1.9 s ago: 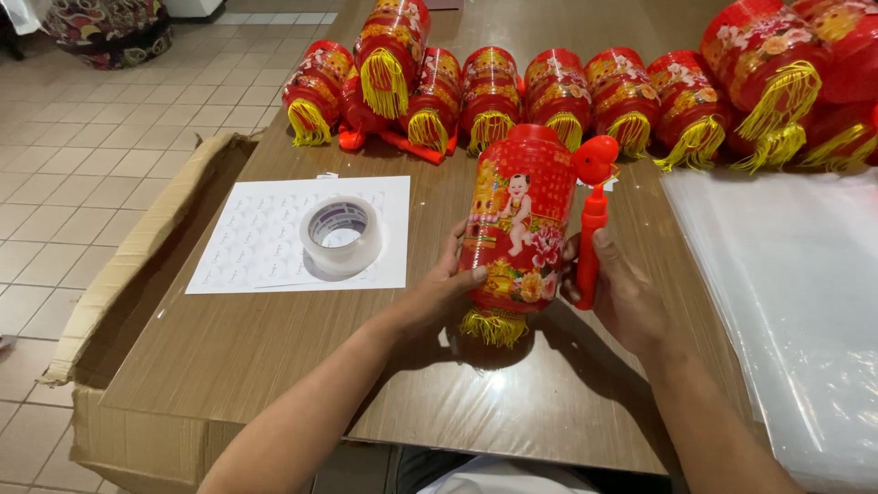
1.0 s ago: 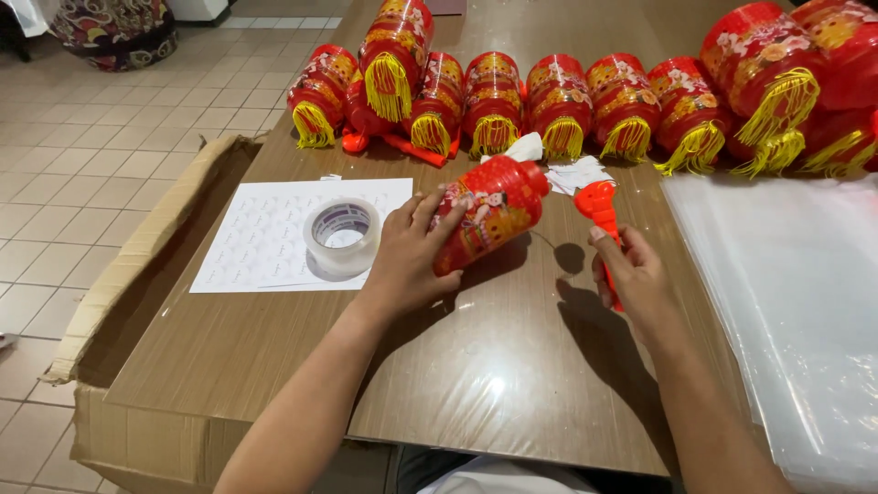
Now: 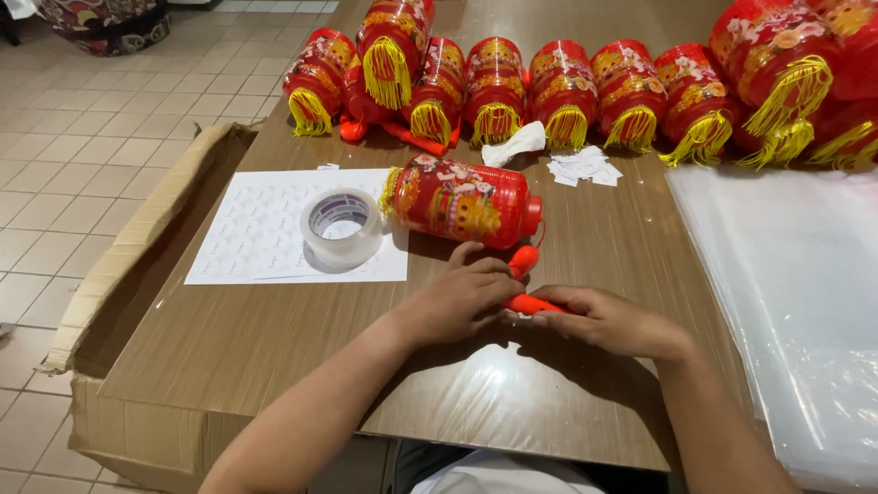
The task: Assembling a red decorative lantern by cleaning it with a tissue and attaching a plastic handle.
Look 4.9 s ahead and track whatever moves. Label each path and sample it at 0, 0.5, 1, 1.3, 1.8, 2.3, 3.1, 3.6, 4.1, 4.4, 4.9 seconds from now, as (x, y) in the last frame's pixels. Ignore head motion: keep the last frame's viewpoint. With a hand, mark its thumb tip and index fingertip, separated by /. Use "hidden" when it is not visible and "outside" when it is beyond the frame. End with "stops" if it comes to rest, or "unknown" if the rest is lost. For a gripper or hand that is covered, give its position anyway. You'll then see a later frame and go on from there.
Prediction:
red plastic handle tube: (551, 309) (530, 296) (535, 283) (532, 286) (542, 283) (534, 278) (537, 279) (545, 269) (571, 246) (545, 260) (564, 249)
red plastic handle cap: (514, 301) (493, 284) (491, 272) (493, 274) (501, 268) (493, 270) (490, 271) (493, 270) (504, 313) stops
blue and white battery: hidden hidden hidden hidden hidden hidden hidden hidden (533, 244) (511, 270) (505, 276)
left hand: (516, 318)/(519, 294) (501, 304)/(497, 288) (502, 289)/(493, 274) (503, 293)/(501, 269) (503, 286)/(502, 260) (503, 285)/(493, 264) (498, 268)/(485, 269) (493, 253)/(483, 261) (520, 328)/(514, 296) (469, 233)/(522, 252) (463, 229)/(534, 262)
right hand: (529, 313)/(512, 309) (517, 306)/(508, 280) (531, 296)/(527, 269) (536, 289)/(526, 294) (535, 288)/(525, 278) (535, 282)/(526, 272) (532, 293)/(531, 269) (542, 280)/(539, 259) (565, 260)/(569, 239) (551, 270)/(545, 251) (566, 262)/(562, 244)

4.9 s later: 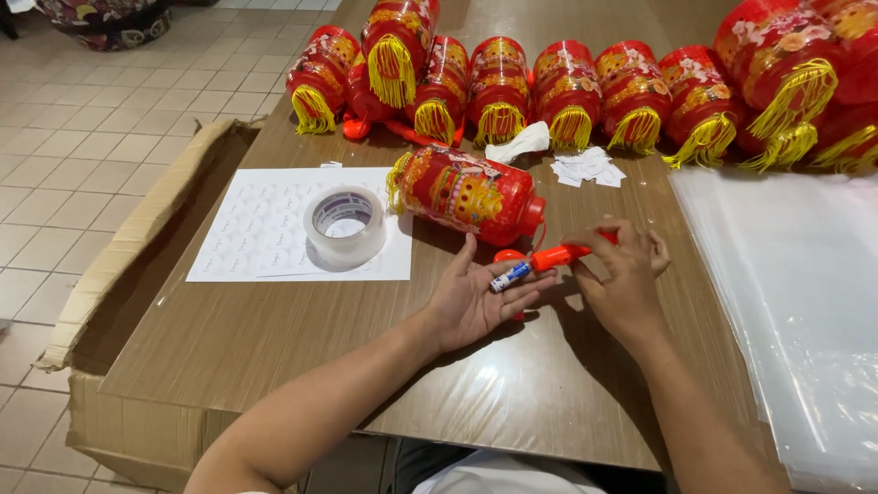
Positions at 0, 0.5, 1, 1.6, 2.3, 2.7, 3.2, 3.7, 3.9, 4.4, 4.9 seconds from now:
red plastic handle tube: (569, 251) (547, 267) (591, 252) (596, 270) stops
blue and white battery: (510, 277) (508, 277) (516, 283) (509, 294) (631, 182) (652, 196) stops
blue and white battery: hidden (506, 292) (507, 278) (509, 275) (507, 273) (509, 268) (510, 275) (517, 285) (616, 198) (668, 201) (665, 206)
left hand: (467, 230)/(538, 264) (469, 233)/(535, 267) (509, 263)/(535, 262) (512, 274)/(533, 264) (508, 266)/(516, 260) (515, 265)/(517, 262) (526, 275)/(519, 280) (532, 295)/(515, 307) (523, 278)/(516, 285) (521, 321)/(523, 296) (516, 326)/(510, 308)
right hand: (570, 264)/(567, 246) (555, 275)/(542, 264) (593, 269)/(591, 245) (513, 316)/(507, 280) (616, 188)/(629, 175) (646, 199)/(660, 189) (645, 185)/(681, 178) (528, 309)/(521, 277) (603, 224)/(614, 192) (661, 210)/(679, 199) (659, 203)/(702, 199)

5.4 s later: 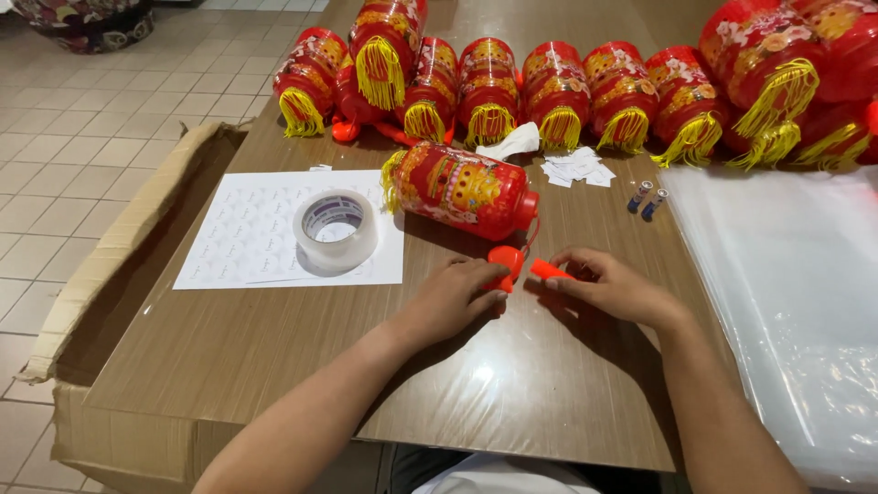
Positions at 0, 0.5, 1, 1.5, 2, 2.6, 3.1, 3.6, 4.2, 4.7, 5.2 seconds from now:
red lantern with yellow tassel: (461, 189) (461, 189) (461, 189) (461, 189) (461, 189) (461, 189) (461, 189) (461, 189) (461, 189) (461, 189) (463, 242)
red plastic handle tube: (564, 277) (552, 288) (554, 293) (557, 296) (562, 283) (568, 273) (571, 274) (563, 280) (579, 304) (597, 313) (718, 260)
red plastic handle cap: (502, 284) (505, 282) (511, 287) (511, 282) (510, 275) (510, 267) (508, 265) (509, 269) (517, 284) (535, 294) (685, 205)
left hand: (504, 294)/(510, 274) (507, 295)/(512, 274) (509, 299)/(514, 280) (509, 293)/(518, 272) (504, 284)/(512, 263) (500, 274)/(507, 254) (500, 271)/(507, 253) (503, 277)/(508, 257) (512, 293)/(521, 271) (520, 307)/(529, 278) (476, 284)/(480, 211)
right hand: (549, 285)/(546, 273) (532, 300)/(526, 275) (532, 303)/(524, 280) (540, 311)/(540, 285) (548, 294)/(546, 283) (557, 271)/(557, 275) (549, 292)/(552, 270) (551, 274)/(550, 284) (557, 286)/(546, 311) (575, 292)/(565, 321) (710, 239)/(645, 226)

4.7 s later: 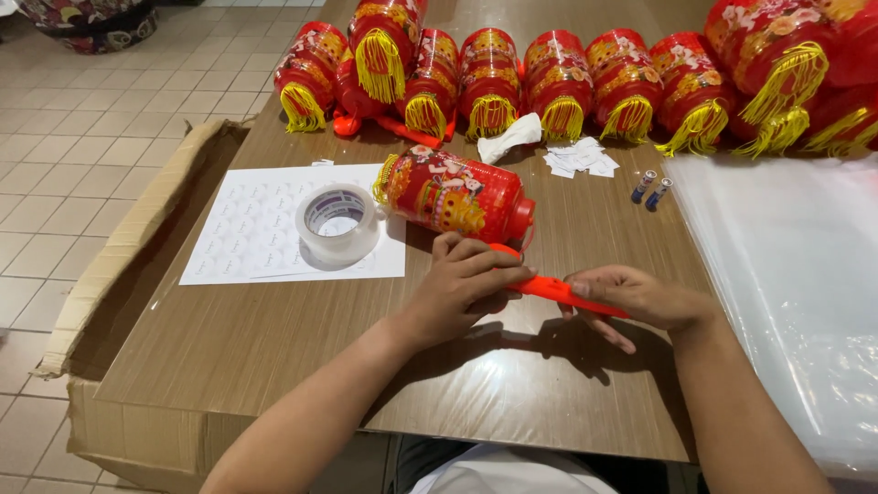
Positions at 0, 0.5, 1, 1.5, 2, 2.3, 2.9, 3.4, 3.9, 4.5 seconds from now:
red lantern with yellow tassel: (456, 193) (462, 235) (494, 224) (470, 243) (443, 232) (439, 222) (412, 219) (410, 227) stops
red plastic handle tube: (590, 301) (713, 244) (686, 218) (558, 294) (524, 276) (515, 252) (515, 252) (515, 252) (599, 273) (527, 235)
red plastic handle cap: (528, 283) (679, 190) (743, 170) (551, 237) (531, 233) (511, 209) (511, 209) (533, 217) (556, 225) (537, 224)
white tissue: (510, 137) (510, 137) (510, 137) (510, 137) (510, 137) (510, 137) (515, 144) (517, 220) (557, 290) (547, 307)
left hand: (519, 298)/(528, 270) (475, 275)/(479, 203) (503, 287)/(461, 188) (474, 210)/(443, 207) (435, 199)/(394, 178) (505, 274)/(507, 253) (478, 247)/(473, 234) (528, 304)/(526, 294) (532, 258)/(543, 270) (535, 305)/(533, 282)
right hand: (575, 283)/(565, 312) (709, 227)/(644, 216) (690, 219)/(649, 205) (542, 277)/(560, 286) (536, 257)/(560, 257) (517, 178)/(516, 145) (519, 153)/(528, 150) (518, 245)/(524, 231) (559, 238)/(553, 239) (544, 240)/(535, 263)

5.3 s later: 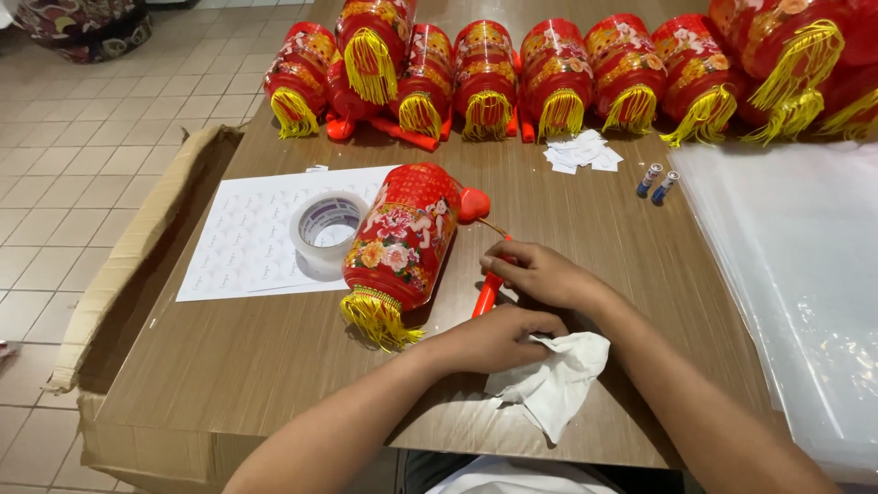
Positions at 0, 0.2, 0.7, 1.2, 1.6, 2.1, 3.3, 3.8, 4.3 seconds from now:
red plastic handle tube: (487, 294) (539, 290) (547, 284) (522, 287) (529, 304) (523, 307) (515, 310) (512, 298) (496, 304)
red plastic handle cap: (505, 247) (531, 218) (517, 225) (507, 237) (499, 250) (493, 252) (491, 244) (488, 244) (495, 229)
white tissue: (553, 377) (529, 267) (513, 247) (503, 231) (508, 234) (499, 234) (503, 250) (493, 249) (498, 258)
left hand: (546, 351)/(565, 338) (505, 273)/(522, 250) (521, 259)/(511, 248) (487, 225)/(490, 230) (490, 230)/(479, 228) (486, 226)/(475, 223) (504, 233)/(499, 227) (493, 228)/(479, 228) (513, 238)/(503, 233)
right hand: (486, 264)/(479, 269) (525, 272)/(525, 247) (531, 271)/(540, 228) (515, 266)/(517, 232) (519, 270)/(503, 255) (518, 269)/(498, 257) (524, 263)/(511, 288) (510, 274)/(503, 275) (521, 269)/(495, 295)

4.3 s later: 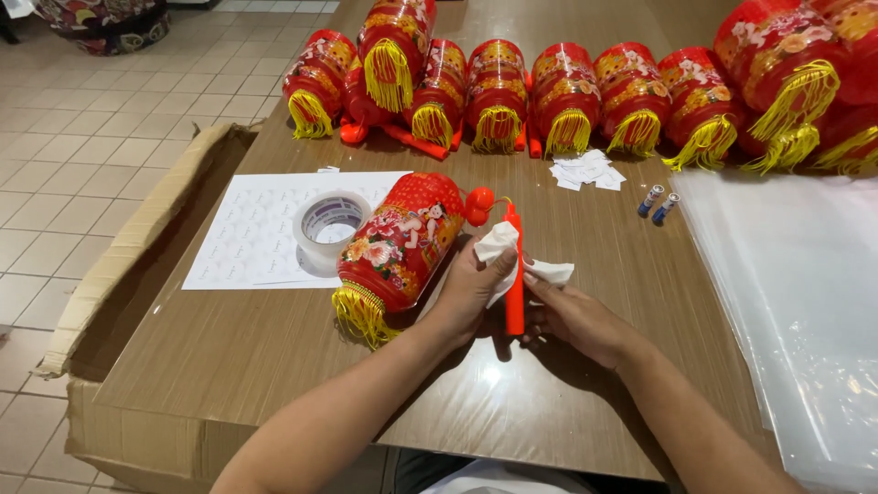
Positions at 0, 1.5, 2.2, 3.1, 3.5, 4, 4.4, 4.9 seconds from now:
red plastic handle tube: (514, 295) (543, 264) (564, 261) (565, 274) (561, 292) (533, 290) (564, 289) (643, 355)
red plastic handle cap: (513, 228) (577, 239) (591, 248) (579, 244) (595, 240) (572, 247) (601, 244) (609, 299)
white tissue: (508, 261) (504, 294) (501, 250) (549, 304) (529, 283) (523, 314) (510, 336) (501, 255)
left hand: (521, 244)/(511, 239) (536, 261)/(524, 285) (516, 265)/(503, 258) (554, 313)/(549, 302) (513, 250)/(525, 242) (541, 274)/(551, 291) (549, 297)/(538, 329) (487, 244)/(498, 232)
right hand: (527, 274)/(499, 299) (574, 239)/(566, 238) (590, 231)/(582, 243) (576, 234)/(567, 243) (584, 234)/(582, 235) (547, 248)/(554, 240) (589, 243)/(584, 232) (562, 259)/(566, 242)

